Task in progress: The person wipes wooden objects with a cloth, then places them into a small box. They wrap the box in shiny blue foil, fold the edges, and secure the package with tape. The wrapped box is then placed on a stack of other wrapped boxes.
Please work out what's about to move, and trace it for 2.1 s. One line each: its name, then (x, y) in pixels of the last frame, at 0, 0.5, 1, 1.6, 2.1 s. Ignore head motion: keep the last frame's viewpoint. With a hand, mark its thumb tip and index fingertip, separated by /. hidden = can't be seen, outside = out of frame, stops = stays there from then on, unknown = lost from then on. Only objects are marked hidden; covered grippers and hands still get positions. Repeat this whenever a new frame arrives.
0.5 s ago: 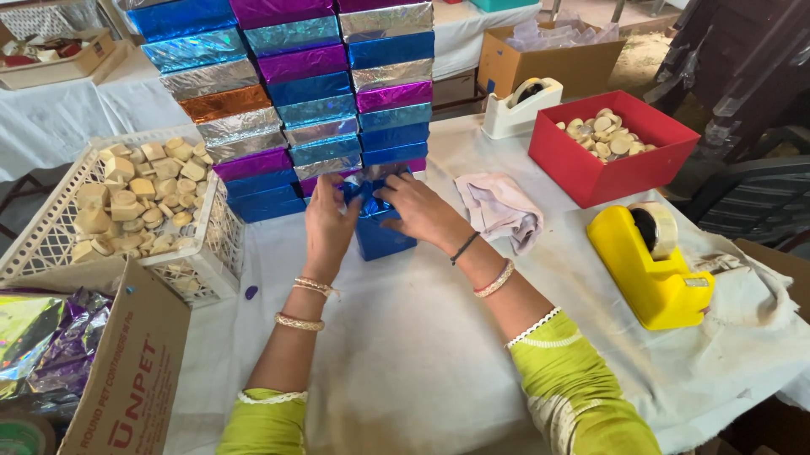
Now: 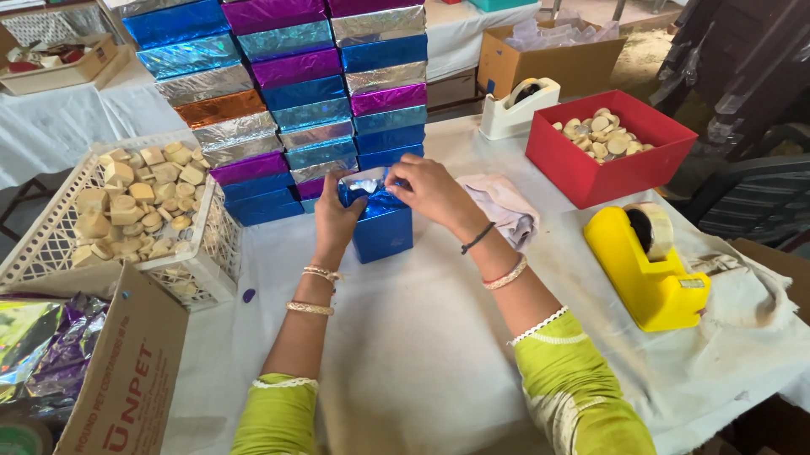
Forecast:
left hand: (365, 199)/(347, 174) (360, 196)/(345, 177) (360, 209)/(338, 208) (346, 189)/(350, 177) (335, 178)/(333, 170)
right hand: (387, 198)/(387, 186) (373, 218)/(369, 204) (377, 212)/(366, 197) stops

